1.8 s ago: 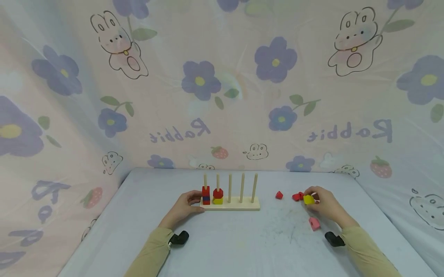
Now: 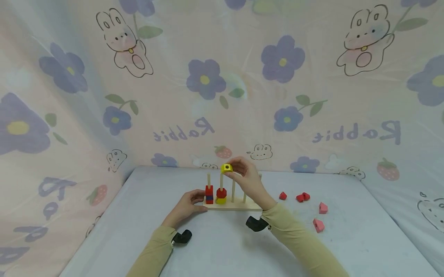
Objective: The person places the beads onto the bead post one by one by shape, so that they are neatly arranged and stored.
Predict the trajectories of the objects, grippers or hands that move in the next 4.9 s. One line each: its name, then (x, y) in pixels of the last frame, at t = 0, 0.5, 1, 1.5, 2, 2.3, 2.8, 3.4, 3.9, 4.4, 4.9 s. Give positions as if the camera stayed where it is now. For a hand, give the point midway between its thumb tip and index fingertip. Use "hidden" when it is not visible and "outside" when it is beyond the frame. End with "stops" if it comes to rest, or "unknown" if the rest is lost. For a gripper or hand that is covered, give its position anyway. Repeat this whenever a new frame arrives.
yellow bead: (227, 168) (222, 174) (221, 186) stops
pink triangular bead: (318, 225) (318, 225) (318, 225) (318, 225) (318, 225) (318, 225) (318, 226) (314, 225) (308, 202) (273, 169) (239, 168)
right hand: (228, 169) (223, 174) (225, 185) (246, 202) (296, 209) (320, 214) (325, 225) (317, 226) (311, 203) (278, 170) (243, 168)

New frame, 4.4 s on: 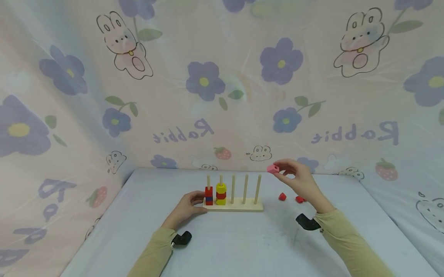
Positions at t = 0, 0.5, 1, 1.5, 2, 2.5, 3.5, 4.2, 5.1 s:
pink triangular bead: (273, 169) (239, 169) (233, 172) (232, 180) (232, 199) stops
right hand: (277, 170) (242, 169) (235, 172) (236, 178) (237, 197) (238, 199) (304, 194) (327, 202) (321, 208)

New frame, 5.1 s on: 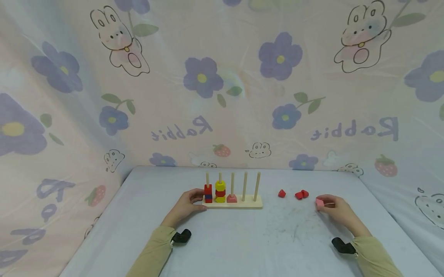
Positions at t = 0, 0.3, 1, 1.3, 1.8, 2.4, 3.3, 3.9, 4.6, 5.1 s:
pink triangular bead: (320, 204) (315, 206) (312, 186) (295, 172) (256, 166) (235, 171) (231, 185) (232, 194) stops
right hand: (321, 205) (317, 208) (314, 186) (298, 173) (260, 166) (237, 172) (236, 183) (238, 194) (262, 200) (286, 193)

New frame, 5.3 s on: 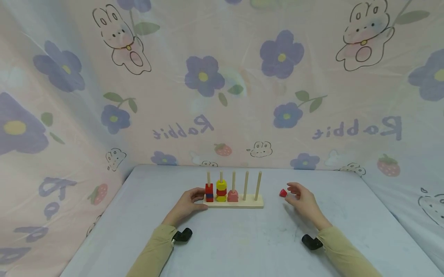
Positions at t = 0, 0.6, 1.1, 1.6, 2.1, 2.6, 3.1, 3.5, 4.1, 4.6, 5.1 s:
small red bead: (283, 193) (283, 193) (281, 194) (278, 196) (278, 196) (279, 194) (276, 179) (264, 168) (247, 171) (245, 193) (244, 199)
right hand: (290, 192) (285, 193) (283, 196) (280, 197) (279, 198) (279, 195) (278, 181) (266, 170) (248, 174) (247, 195) (248, 199)

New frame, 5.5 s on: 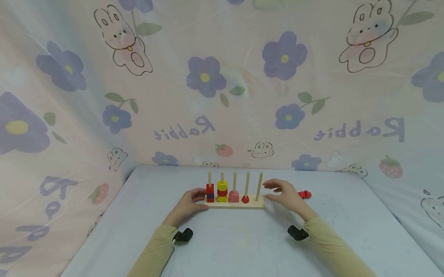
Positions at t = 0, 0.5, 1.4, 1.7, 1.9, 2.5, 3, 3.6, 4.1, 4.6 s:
small red bead: (307, 194) (307, 194) (307, 194) (308, 194) (311, 190) (308, 184) (292, 180) (272, 165) (253, 168) (248, 173)
right hand: (267, 191) (307, 188) (308, 197) (309, 196) (312, 192) (309, 186) (292, 183) (272, 167) (254, 170) (249, 175)

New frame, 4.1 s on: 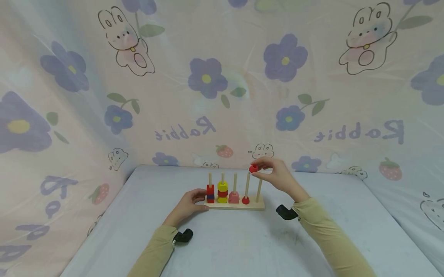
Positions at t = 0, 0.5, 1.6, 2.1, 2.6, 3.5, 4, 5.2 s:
small red bead: (253, 168) (249, 173) (246, 195) stops
small red bead: (302, 196) (302, 196) (302, 196) (302, 196) (302, 196) (302, 196) (301, 196) (258, 167)
right hand: (254, 171) (249, 175) (248, 198) (257, 195) (293, 192) (305, 198) (302, 198) (259, 167)

